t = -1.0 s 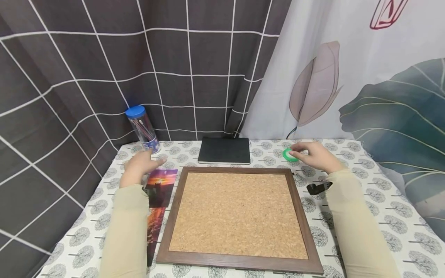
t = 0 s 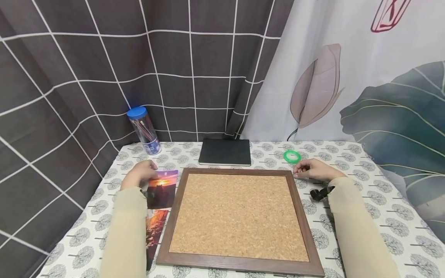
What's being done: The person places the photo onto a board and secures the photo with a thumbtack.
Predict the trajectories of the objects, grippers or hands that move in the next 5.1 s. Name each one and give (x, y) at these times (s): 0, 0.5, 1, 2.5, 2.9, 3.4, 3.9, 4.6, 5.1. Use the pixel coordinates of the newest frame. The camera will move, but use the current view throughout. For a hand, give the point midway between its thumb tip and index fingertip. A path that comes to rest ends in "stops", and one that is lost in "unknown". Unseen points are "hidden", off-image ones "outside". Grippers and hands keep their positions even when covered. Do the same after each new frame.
purple sunset horse photo: (161, 189) (161, 184) (161, 172) (168, 163) (185, 170) (201, 197) (203, 201) stops
small metal thumbtack: (294, 174) (294, 173) (294, 170) (290, 168) (289, 167) (291, 170) (283, 159) (235, 162) (202, 177)
left hand: (158, 174) (157, 169) (154, 154) (160, 144) (179, 151) (198, 177) (199, 184) stops
right hand: (298, 175) (298, 174) (298, 169) (293, 168) (293, 167) (295, 169) (288, 160) (239, 162) (206, 178)

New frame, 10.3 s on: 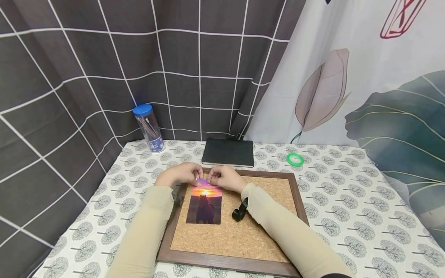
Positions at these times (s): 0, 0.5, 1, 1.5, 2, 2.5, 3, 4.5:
purple sunset horse photo: (204, 202) (205, 201) (214, 202) stops
red autumn stream photo: hidden hidden (154, 236) (154, 236) (148, 237) (171, 208) (239, 195) (247, 202)
left hand: (203, 183) (202, 182) (194, 180) (152, 205) (147, 215) (164, 187) (229, 177) (242, 187)
right hand: (211, 182) (213, 184) (214, 184) (214, 184) (213, 184) (213, 180) (261, 160) (304, 177)

